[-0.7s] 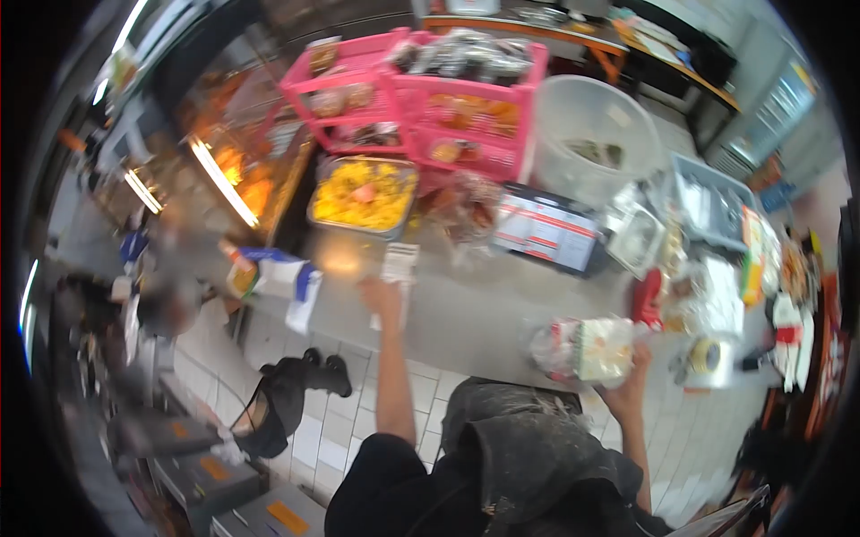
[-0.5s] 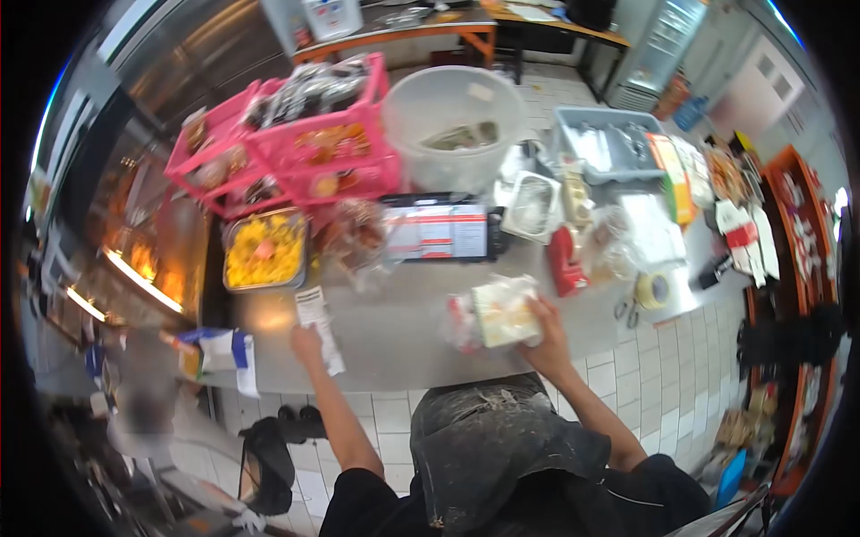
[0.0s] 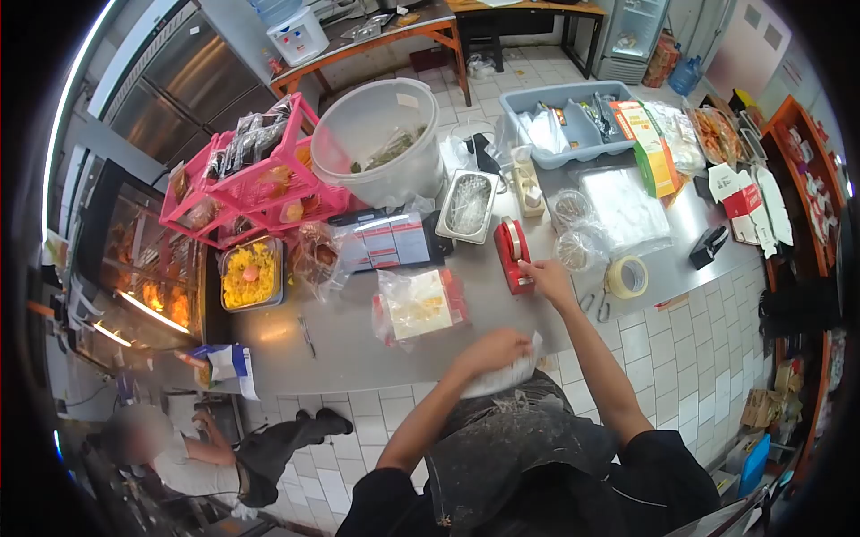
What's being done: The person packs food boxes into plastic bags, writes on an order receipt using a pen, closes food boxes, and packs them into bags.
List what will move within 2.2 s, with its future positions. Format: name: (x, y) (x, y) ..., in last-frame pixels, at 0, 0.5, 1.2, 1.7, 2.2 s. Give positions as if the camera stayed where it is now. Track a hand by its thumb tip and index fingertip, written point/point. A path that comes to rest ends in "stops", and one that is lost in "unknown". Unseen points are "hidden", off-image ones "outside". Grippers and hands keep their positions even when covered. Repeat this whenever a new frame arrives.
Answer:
red and white food box in clear plastic bag: (421, 305) (421, 305) (416, 304) (421, 305) (698, 193)
white paper order receipt: (508, 373) (533, 329) (422, 351) (426, 329) hidden
left hand: (530, 349)/(526, 349) (532, 297)/(539, 305) (386, 325)/(348, 318) (381, 305)/(394, 308) (620, 420)/(629, 392)
right hand: (525, 266)/(528, 273) (557, 377)/(562, 380) (453, 281)/(467, 268) (440, 271)/(439, 267) (713, 169)/(713, 179)

